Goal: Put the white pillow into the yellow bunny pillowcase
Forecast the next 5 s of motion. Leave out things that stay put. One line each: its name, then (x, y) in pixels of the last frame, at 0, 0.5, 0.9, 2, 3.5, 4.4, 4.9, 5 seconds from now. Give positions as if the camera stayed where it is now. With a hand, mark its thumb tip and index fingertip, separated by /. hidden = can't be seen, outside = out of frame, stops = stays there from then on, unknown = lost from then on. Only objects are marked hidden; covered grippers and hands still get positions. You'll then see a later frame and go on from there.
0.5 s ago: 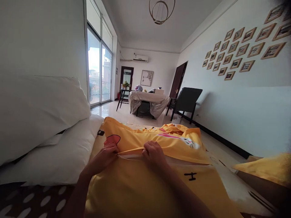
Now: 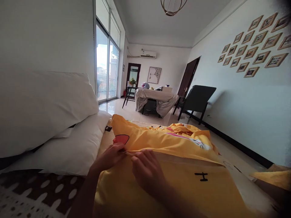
right hand: (137, 161)/(132, 160) (128, 154)/(127, 155) (129, 152)/(129, 155) (129, 150)/(129, 154) (127, 152)/(127, 154) (128, 151)/(128, 156) stops

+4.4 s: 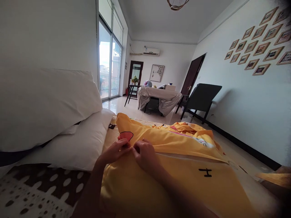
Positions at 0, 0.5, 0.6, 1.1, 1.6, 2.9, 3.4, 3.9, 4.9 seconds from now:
left hand: (132, 148)/(129, 151) (130, 148)/(128, 151) (130, 147)/(128, 151) (130, 148)/(127, 151) (133, 149)/(131, 150) (136, 145)/(135, 149) (135, 141)/(136, 147) (139, 145)/(136, 149) (136, 142)/(134, 150)
right hand: (133, 148)/(134, 153) (134, 148)/(135, 153) (134, 148)/(135, 153) (134, 149)/(135, 153) (139, 150)/(141, 157) (141, 151)/(139, 156) (141, 153)/(136, 155) (145, 151)/(143, 154) (152, 150)/(152, 153)

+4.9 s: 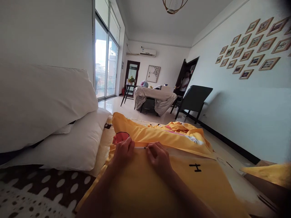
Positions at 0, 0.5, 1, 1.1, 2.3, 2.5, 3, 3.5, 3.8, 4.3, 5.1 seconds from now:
pillow in yellow bunny pillowcase: (156, 163) (156, 163) (158, 166) (158, 167) (179, 170) (178, 172) (179, 173) (182, 173) (185, 171) (178, 170) (170, 168)
left hand: (132, 141)/(130, 148) (132, 140)/(131, 148) (154, 160)/(158, 155) (154, 160)/(156, 158) (180, 168)/(189, 163) (195, 163)/(196, 163) (189, 159)/(189, 165) (188, 160)/(187, 166) (204, 162)/(204, 159) (211, 163)/(214, 170) (218, 170)/(212, 176)
right hand: (147, 148)/(147, 151) (161, 151)/(160, 153) (164, 159)/(164, 163) (164, 162)/(164, 165) (199, 171)/(201, 175) (204, 175)/(205, 177) (209, 172)/(209, 175) (226, 176)/(227, 178) (228, 176)/(231, 180) (230, 174)/(229, 176) (226, 171)/(230, 177)

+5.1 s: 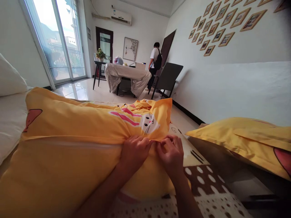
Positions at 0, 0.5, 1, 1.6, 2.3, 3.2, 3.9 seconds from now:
pillow in yellow bunny pillowcase: (99, 151) (99, 152) (99, 153) (99, 154) (99, 155) (108, 156) (86, 167)
left hand: (151, 141)/(145, 149) (153, 142)/(147, 149) (152, 142)/(146, 149) (152, 142)/(145, 150) (153, 143)/(146, 150) (51, 135)/(54, 136) outside/(5, 104)
right hand: (158, 141)/(160, 146) (163, 141)/(164, 146) (162, 143)/(165, 151) (161, 144)/(162, 151) (164, 142)/(166, 146) (177, 145)/(174, 143) (170, 122)/(171, 124)

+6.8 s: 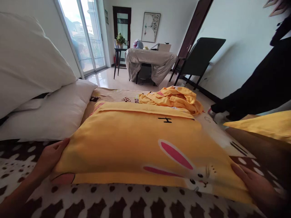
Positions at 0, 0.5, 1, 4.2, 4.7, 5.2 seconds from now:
pillow in yellow bunny pillowcase: (143, 142) (144, 146) (142, 144) (150, 135) (147, 134) (145, 141)
left hand: (67, 139)/(68, 147) (67, 146)/(66, 155) (89, 119)/(92, 118) (67, 95)/(69, 103) (68, 89)/(69, 94) (82, 139)/(84, 143)

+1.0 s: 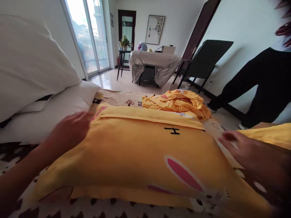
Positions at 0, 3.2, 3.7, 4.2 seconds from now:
pillow in yellow bunny pillowcase: (145, 153) (156, 144) (151, 141) (149, 149)
left hand: (91, 124)/(94, 123) (69, 99)/(71, 108) (71, 92)/(72, 97) (84, 144)/(85, 148)

